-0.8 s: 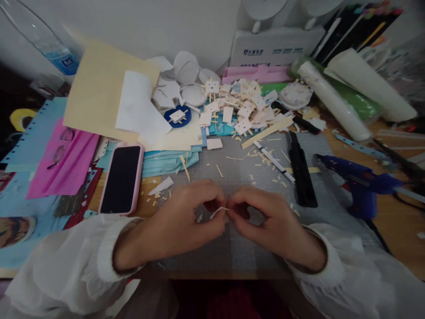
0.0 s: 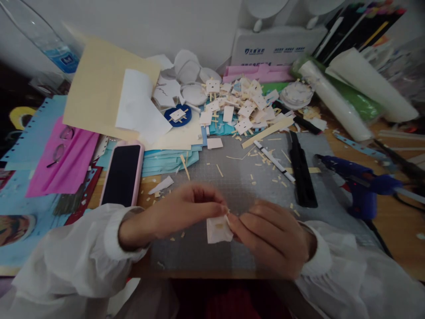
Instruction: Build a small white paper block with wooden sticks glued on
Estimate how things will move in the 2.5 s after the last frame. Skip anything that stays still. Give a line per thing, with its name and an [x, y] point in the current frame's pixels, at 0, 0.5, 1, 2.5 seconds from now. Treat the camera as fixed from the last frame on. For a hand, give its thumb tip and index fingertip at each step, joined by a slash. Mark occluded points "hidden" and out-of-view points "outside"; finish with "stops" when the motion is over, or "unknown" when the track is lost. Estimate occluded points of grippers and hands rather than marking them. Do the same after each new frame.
small white paper block: [219, 228] [220, 218] [228, 220] [235, 220]
left hand: [227, 211]/[226, 219] [232, 204]/[229, 211] [234, 210]/[231, 200] [213, 195]/[203, 218]
right hand: [234, 228]/[228, 229] [235, 213]/[236, 220] [232, 214]/[234, 207] [236, 209]/[239, 208]

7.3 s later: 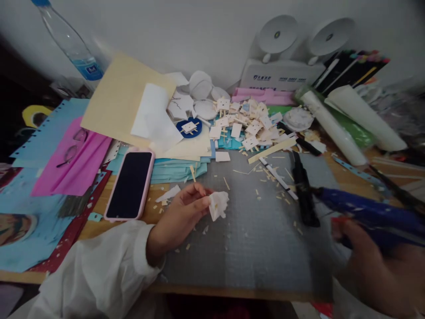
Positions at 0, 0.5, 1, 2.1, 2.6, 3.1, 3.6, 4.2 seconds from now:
small white paper block: [218, 206] [219, 213] [222, 225] [228, 226] [228, 224] [232, 219] [229, 235] [225, 223]
blue hot glue gun: [375, 220] [386, 227] [377, 221] stops
left hand: [211, 199]/[204, 198] [211, 209]/[205, 202] [212, 220]/[208, 210] [226, 237]/[214, 216] [224, 230]/[213, 214] [225, 224]/[229, 216] [227, 248]/[230, 233] [224, 227]/[225, 221]
right hand: [321, 216]/[334, 226] [353, 227]/[374, 222] unknown

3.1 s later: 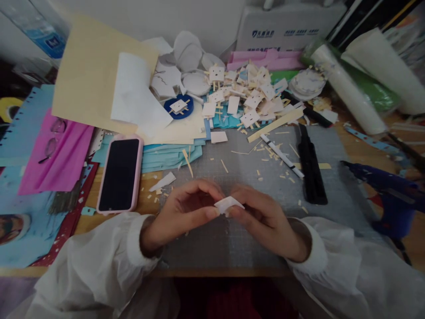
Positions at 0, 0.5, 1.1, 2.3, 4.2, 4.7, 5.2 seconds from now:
small white paper block: [228, 206] [225, 223] [221, 210] [229, 209] [216, 229] [213, 224] [209, 201]
left hand: [220, 212]/[225, 203] [224, 237]/[226, 221] [220, 213]/[221, 208] [203, 203]/[209, 216] [204, 234]/[209, 238] [208, 226]/[197, 206] [207, 192]/[209, 182]
right hand: [230, 211]/[226, 217] [230, 221]/[215, 217] [226, 211]/[223, 209] [226, 196]/[233, 208] unknown

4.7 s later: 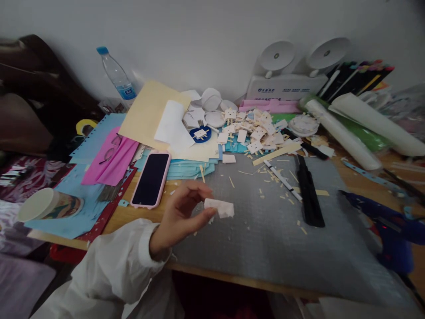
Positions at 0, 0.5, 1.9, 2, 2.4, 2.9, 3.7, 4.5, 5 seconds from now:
small white paper block: [219, 208] [219, 200] [224, 212] [223, 212] [222, 208] [223, 208] [227, 215] [225, 214] [227, 200]
left hand: [216, 211]/[211, 194] [217, 191]/[219, 186] [223, 209]/[227, 200] [224, 209]/[227, 200] [224, 206]/[224, 197] [222, 204]/[223, 199] [219, 210]/[222, 199] [222, 214]/[225, 207] [224, 207]/[225, 196]

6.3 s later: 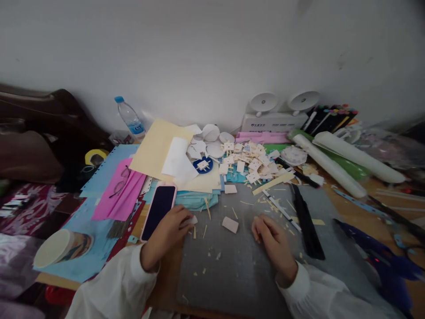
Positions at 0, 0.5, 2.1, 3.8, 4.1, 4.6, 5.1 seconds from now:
large white paper sheet with cut edges: [194, 129] [194, 129] [194, 129] [194, 129] [194, 129] [187, 123] [195, 126]
left hand: [195, 223]/[194, 223] [192, 201]/[196, 201] [206, 160]/[201, 147] unknown
right hand: [255, 217]/[259, 238] [247, 227]/[252, 243] [245, 239]/[253, 252] [236, 252]/[228, 243] [235, 250]/[228, 243] stops

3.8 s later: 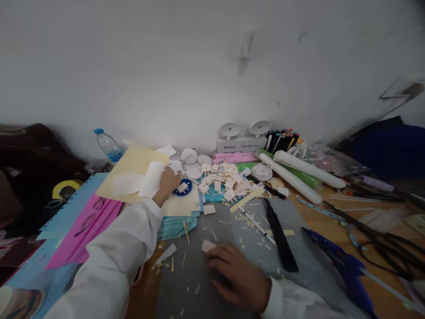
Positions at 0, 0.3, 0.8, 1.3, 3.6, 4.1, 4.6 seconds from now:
large white paper sheet with cut edges: [167, 151] [167, 151] [169, 150] [176, 153] [257, 269] [260, 274] [203, 299]
right hand: [216, 283]/[208, 273] [215, 280]/[208, 273] [216, 278]/[209, 271] [215, 277]/[209, 272] [287, 308]/[287, 300] outside/[289, 307] [248, 309]/[243, 308]

